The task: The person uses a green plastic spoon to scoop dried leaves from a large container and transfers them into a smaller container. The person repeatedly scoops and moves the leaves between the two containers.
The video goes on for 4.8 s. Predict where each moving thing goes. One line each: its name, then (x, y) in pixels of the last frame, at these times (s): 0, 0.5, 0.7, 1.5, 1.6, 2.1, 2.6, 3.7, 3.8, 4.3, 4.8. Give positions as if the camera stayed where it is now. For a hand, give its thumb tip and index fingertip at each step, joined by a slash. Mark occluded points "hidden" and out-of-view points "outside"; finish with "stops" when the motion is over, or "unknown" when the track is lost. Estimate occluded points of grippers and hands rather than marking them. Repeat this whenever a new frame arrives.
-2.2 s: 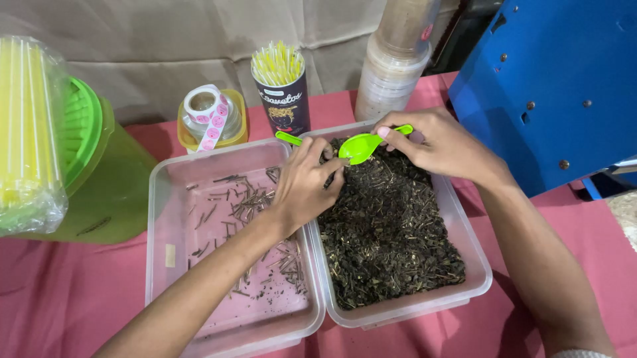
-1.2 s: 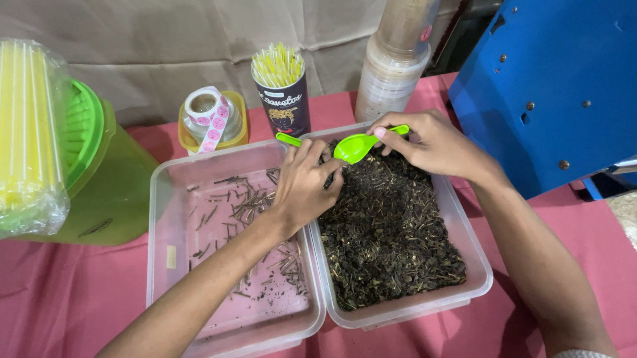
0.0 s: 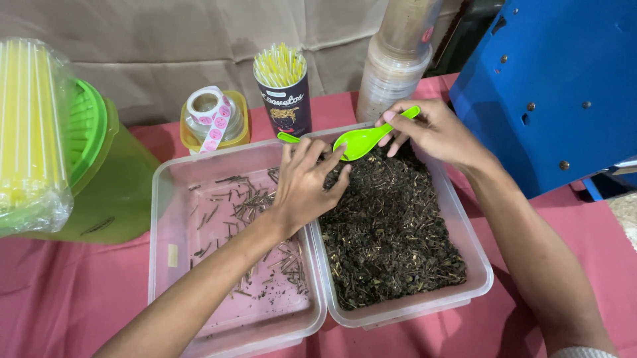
green plastic spoon: (371, 137) (369, 137) (371, 138) (320, 171) (308, 176) (366, 135) (437, 168) (392, 145) stops
left hand: (346, 168)/(345, 152) (343, 164)/(340, 157) (342, 165)/(344, 162) (287, 192)/(298, 188) (273, 199)/(289, 193) (333, 180)/(337, 172) (359, 160)/(362, 146) (348, 167)/(353, 163) (349, 170)/(354, 161) (337, 170)/(348, 162) (345, 170)/(348, 162)
right hand: (386, 117)/(378, 129) (385, 120)/(377, 130) (385, 120)/(378, 130) (340, 161)/(329, 164) (327, 167)/(312, 170) (380, 124)/(373, 123) (440, 138)/(483, 150) (393, 134)/(394, 140) (393, 130)/(393, 138) (391, 125)/(396, 139) (395, 130)/(396, 141)

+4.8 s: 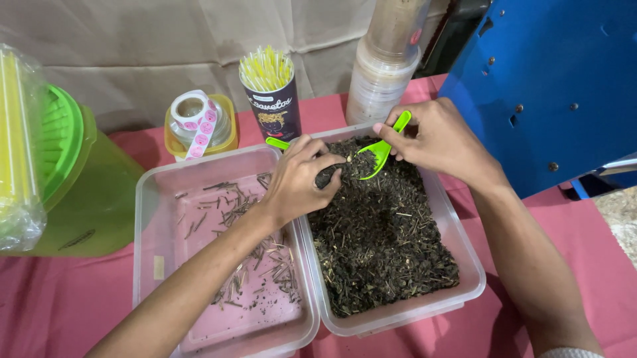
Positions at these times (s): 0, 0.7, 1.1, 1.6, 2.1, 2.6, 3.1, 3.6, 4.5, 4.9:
green plastic spoon: (382, 147) (379, 149) (369, 157) (368, 156) (387, 141) (403, 153) (387, 157) (382, 143) stops
left hand: (337, 174)/(339, 166) (345, 175)/(349, 159) (353, 180)/(359, 167) (354, 184)/(359, 174) (346, 179)/(346, 176) (344, 178)/(343, 177) (347, 175)/(350, 172) (342, 175)/(348, 172) (333, 162)/(347, 156) (335, 161)/(342, 157)
right hand: (385, 133)/(387, 145) (380, 134)/(383, 142) (369, 145)/(375, 149) (368, 146)/(374, 150) (392, 132)/(393, 130) (401, 153)/(408, 156) (383, 142)/(396, 154) (379, 126)/(384, 138) (377, 128)/(379, 137) (380, 128)/(384, 135)

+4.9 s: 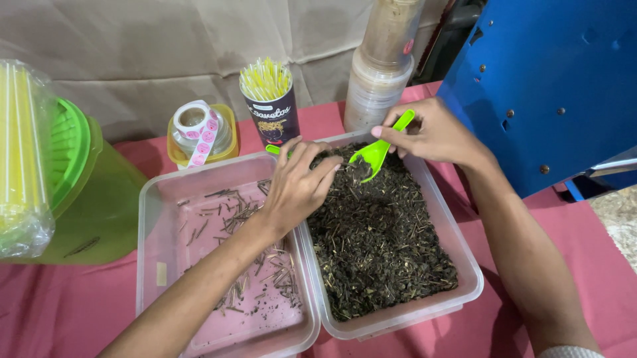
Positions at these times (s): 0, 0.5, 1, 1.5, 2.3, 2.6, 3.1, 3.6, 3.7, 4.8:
green plastic spoon: (380, 148) (395, 133) (397, 155) (392, 160) (366, 150) (363, 148) (367, 154) (376, 144) stops
left hand: (333, 167)/(339, 163) (332, 168)/(324, 177) (333, 169)/(333, 168) (334, 170)/(333, 170) (323, 161)/(322, 164) (324, 162)/(321, 165) (329, 161)/(327, 164) (327, 161)/(323, 166) (329, 161)/(326, 164) (340, 173)/(341, 168)
right hand: (376, 134)/(380, 141) (391, 127)/(395, 126) (387, 147)/(405, 152) (378, 155)/(395, 160) (363, 147)/(362, 151) (359, 140)/(363, 144) (357, 132)/(359, 151) (384, 112)/(377, 132) (383, 114)/(376, 134) (381, 117)/(375, 137)

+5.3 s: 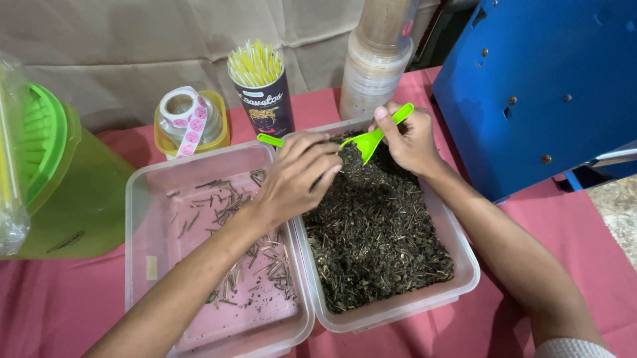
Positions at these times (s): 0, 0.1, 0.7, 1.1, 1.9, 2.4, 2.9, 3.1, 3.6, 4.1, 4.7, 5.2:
green plastic spoon: (372, 137) (372, 137) (373, 135) (372, 137) (373, 135) (374, 136) (371, 136) (368, 135) (348, 135) (350, 171) (364, 139) (374, 128)
left hand: (338, 167)/(343, 163) (342, 173)/(348, 172) (334, 166)/(342, 163) (322, 165)/(346, 157) (321, 162)/(336, 159) (320, 158)/(339, 147) (316, 154)/(331, 146) (319, 151)/(332, 141) (312, 146)/(320, 130) (318, 149)/(329, 135) (318, 151)/(330, 140) (319, 153)/(332, 145)
right hand: (376, 107)/(371, 128) (378, 106)/(372, 126) (381, 104)/(373, 124) (380, 107)/(372, 127) (384, 105)/(376, 127) (385, 118)/(379, 135) (385, 123)/(380, 135) (379, 125)/(379, 135) (355, 128)/(357, 133) (349, 168)/(347, 173) (367, 118)/(366, 137) (392, 96)/(379, 116)

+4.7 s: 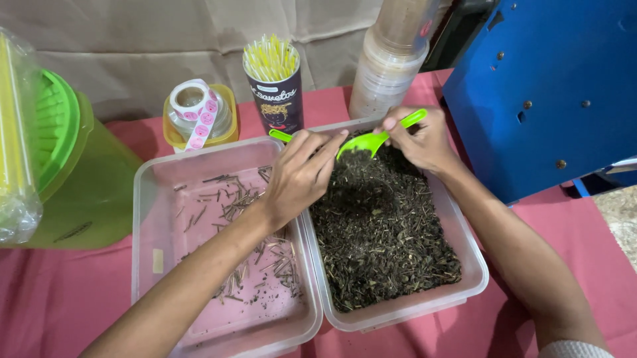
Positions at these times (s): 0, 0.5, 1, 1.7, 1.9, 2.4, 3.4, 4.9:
green plastic spoon: (377, 138) (387, 127) (386, 131) (384, 130) (383, 131) (384, 131) (364, 143) (383, 170)
left hand: (332, 148)/(345, 138) (332, 151)/(346, 143) (335, 153)/(350, 147) (334, 152)/(343, 151) (334, 152)/(346, 151) (334, 155)/(344, 154) (338, 160)/(347, 158) (337, 184)/(334, 186)
right hand: (382, 118)/(379, 136) (407, 96)/(392, 116) (402, 102)/(390, 122) (401, 98)/(388, 119) (399, 99)/(387, 118) (396, 100)/(387, 120) (366, 136)/(389, 148) (386, 155)/(395, 160)

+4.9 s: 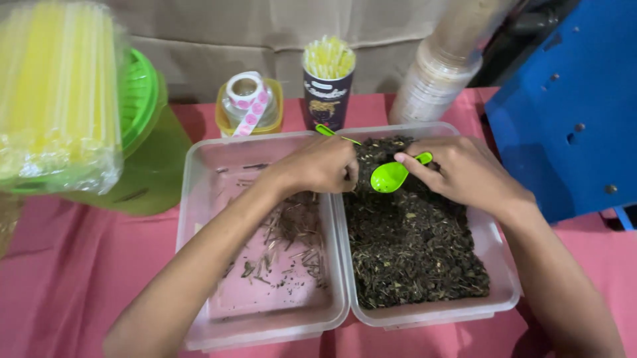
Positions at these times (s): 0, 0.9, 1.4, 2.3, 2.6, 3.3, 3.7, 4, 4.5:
green plastic spoon: (396, 173) (367, 269) (372, 288) (398, 169) (386, 166) (355, 188) (397, 152) (389, 129) (407, 121)
left hand: (351, 186)/(348, 187) (339, 163)/(351, 153) (348, 163)/(357, 158) (348, 164)/(355, 163) (348, 163)/(354, 162) (328, 139)/(324, 133) (337, 148)/(332, 141) (339, 159)/(336, 149) (347, 166)/(349, 157)
right hand: (399, 158)/(409, 163) (387, 251)/(366, 264) (386, 273)/(378, 282) (415, 175)/(394, 155) (404, 173)/(382, 157) (374, 185)/(354, 178) (425, 161)/(400, 154) (407, 143)/(390, 117) (426, 118)/(424, 109)

